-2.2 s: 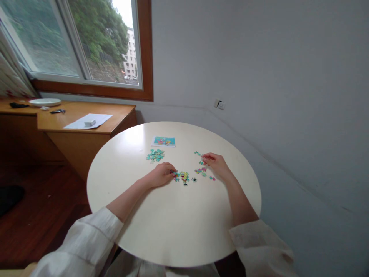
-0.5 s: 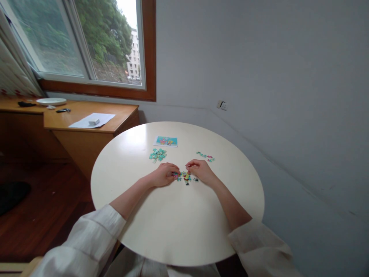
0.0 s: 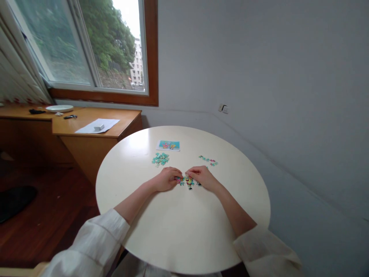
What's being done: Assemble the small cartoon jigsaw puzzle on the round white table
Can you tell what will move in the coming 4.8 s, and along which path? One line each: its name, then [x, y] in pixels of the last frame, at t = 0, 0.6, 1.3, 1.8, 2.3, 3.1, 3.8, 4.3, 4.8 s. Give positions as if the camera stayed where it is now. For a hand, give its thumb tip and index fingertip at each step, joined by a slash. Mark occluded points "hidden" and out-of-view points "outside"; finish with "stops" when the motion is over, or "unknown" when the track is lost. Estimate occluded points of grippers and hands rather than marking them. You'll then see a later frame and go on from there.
small pale green jigsaw piece: [186, 175] [186, 177] [184, 177] [184, 180] [183, 179] [182, 181] stops
right hand: [187, 173]/[185, 176] [186, 175]/[186, 177] [185, 179]/[183, 176] [184, 181]/[184, 181] [183, 181]/[183, 182] [183, 189]/[183, 188] [185, 181]/[184, 182] [185, 184]/[184, 185] [185, 185]/[184, 187]

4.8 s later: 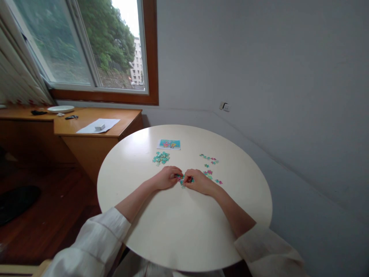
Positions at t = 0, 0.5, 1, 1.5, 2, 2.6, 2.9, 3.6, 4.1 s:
jigsaw piece with black patch: hidden [200, 182] [200, 181] [200, 182] [198, 172] [194, 171] [193, 172] [187, 181] [186, 184]
right hand: [186, 183]/[185, 185] [199, 167]/[199, 168] [201, 184]/[199, 180] [201, 184]/[200, 182] [198, 172]/[199, 172] [194, 170]/[191, 170] [193, 171]/[190, 171] [187, 181]/[185, 181] [185, 184]/[184, 185]

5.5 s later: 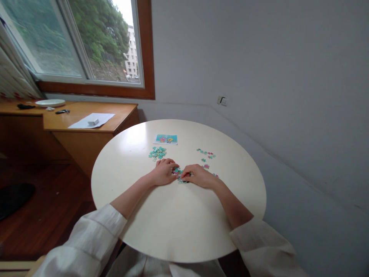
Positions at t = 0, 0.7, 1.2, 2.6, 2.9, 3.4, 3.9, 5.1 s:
right hand: [183, 179]/[181, 180] [183, 179]/[181, 180] [183, 179]/[181, 179] [184, 179]/[184, 178] [185, 178]/[185, 179] [186, 178]/[187, 179] [185, 179]/[187, 180] [189, 163]/[191, 165]

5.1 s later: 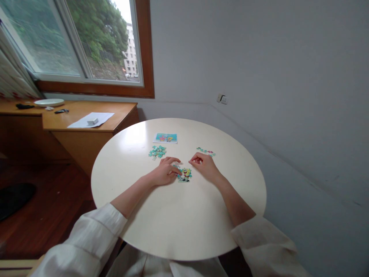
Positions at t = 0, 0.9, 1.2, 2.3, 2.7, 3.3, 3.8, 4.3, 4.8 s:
left hand: [173, 173]/[183, 176] [173, 167]/[179, 166] [173, 166]/[178, 165] [171, 164]/[176, 163] stops
right hand: [190, 161]/[192, 163] [208, 154]/[210, 155] [212, 153]/[218, 156] [217, 147]/[222, 152] [217, 146]/[222, 151] [212, 148]/[222, 155] [213, 146]/[224, 155] [227, 144]/[225, 148] [227, 144]/[226, 150]

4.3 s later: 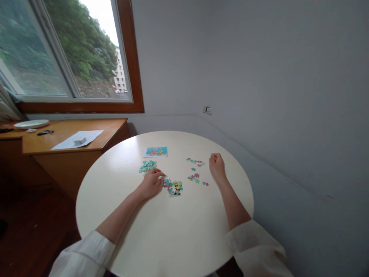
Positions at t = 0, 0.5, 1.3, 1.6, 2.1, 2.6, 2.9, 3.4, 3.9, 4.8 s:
right hand: [212, 154]/[211, 158] [212, 154]/[212, 159] [206, 160]/[205, 160] [208, 163]/[202, 161] [207, 169]/[200, 165] [205, 167]/[201, 166] stops

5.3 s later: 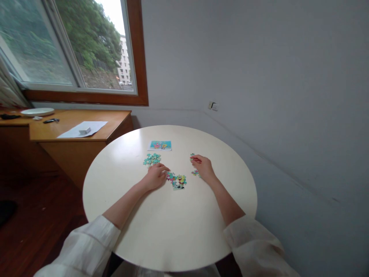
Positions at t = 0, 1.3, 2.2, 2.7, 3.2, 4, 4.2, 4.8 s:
teal and pink jigsaw piece: [192, 158] [176, 171] [178, 170] [173, 167] [172, 167] [172, 170] stops
right hand: [191, 161]/[189, 160] [176, 172]/[176, 172] [177, 169]/[177, 168] [173, 165]/[172, 165] [173, 168]/[171, 167] stops

